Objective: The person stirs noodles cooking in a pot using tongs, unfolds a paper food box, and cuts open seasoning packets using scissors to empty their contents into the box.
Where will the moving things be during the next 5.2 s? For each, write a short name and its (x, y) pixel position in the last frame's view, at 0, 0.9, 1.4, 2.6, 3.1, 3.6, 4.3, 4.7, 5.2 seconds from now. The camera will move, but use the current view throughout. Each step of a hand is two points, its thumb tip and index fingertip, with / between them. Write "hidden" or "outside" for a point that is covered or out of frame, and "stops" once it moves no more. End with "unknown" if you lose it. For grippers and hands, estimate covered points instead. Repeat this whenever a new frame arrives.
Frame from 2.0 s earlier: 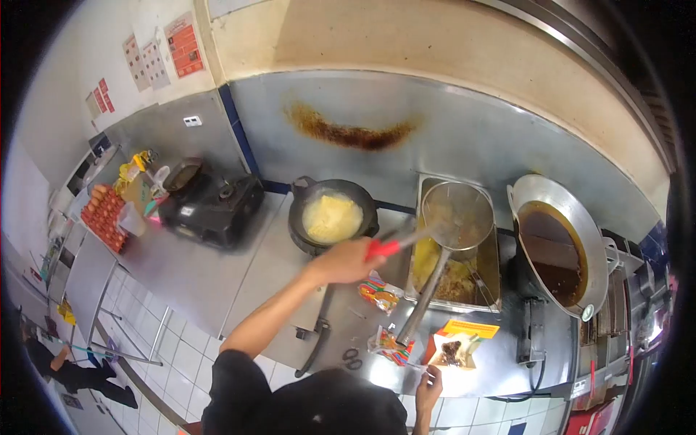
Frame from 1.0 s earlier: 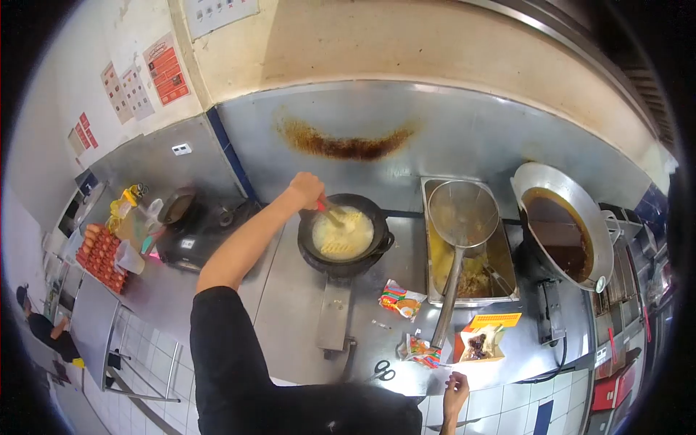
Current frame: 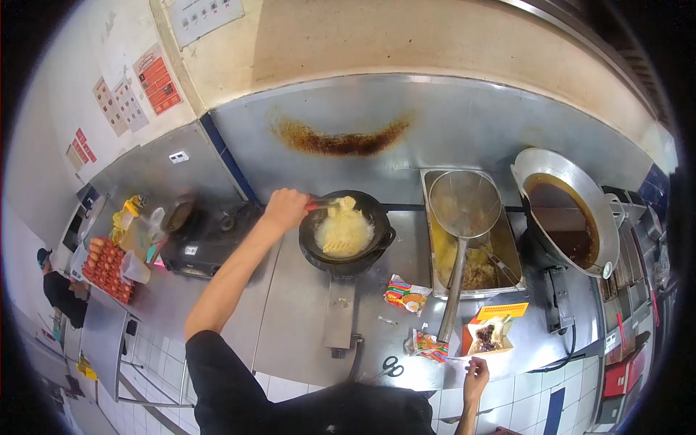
red-handled metal tongs: (324, 204) (333, 224) (317, 229) (324, 240) (316, 247) (310, 262) (337, 263) (464, 257) (453, 283)
left hand: (307, 215)/(302, 206) (316, 236)/(319, 224) (309, 237)/(302, 236) (313, 247)/(302, 248) (309, 260)/(302, 261) (300, 283)/(295, 281) (338, 296)/(328, 286) (478, 263)/(460, 258) (481, 291)/(473, 276)
right hand: (473, 363)/(472, 360) (473, 364)/(471, 362) (475, 368)/(473, 364) (484, 361)/(485, 356) (490, 362)/(486, 362) (495, 379)/(490, 377) (501, 388)/(495, 387) (534, 389)/(528, 387) (546, 375)/(539, 375)

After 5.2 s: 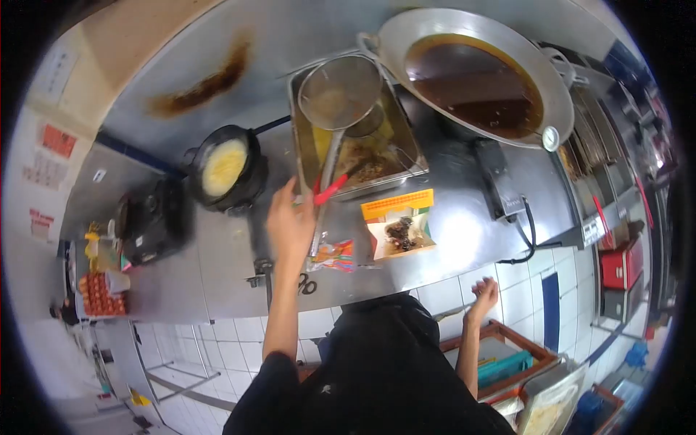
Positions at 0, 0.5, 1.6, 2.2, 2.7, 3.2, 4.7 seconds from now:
opened colorful noodle wrapper: (333, 256) (333, 256) (326, 257) (331, 274) (339, 272) (330, 273) (370, 286)
left hand: (309, 196)/(294, 180) (303, 276)/(300, 267) (324, 239)/(323, 231) (316, 241)/(315, 239) (323, 254)/(320, 241) (306, 258)/(307, 256) (284, 300)/(283, 297)
right hand: (492, 280)/(485, 278) (381, 259)/(382, 254) (320, 269)/(321, 266) (335, 282)/(336, 276) (343, 275)/(346, 268) (339, 274)/(341, 274) (390, 289)/(391, 279)

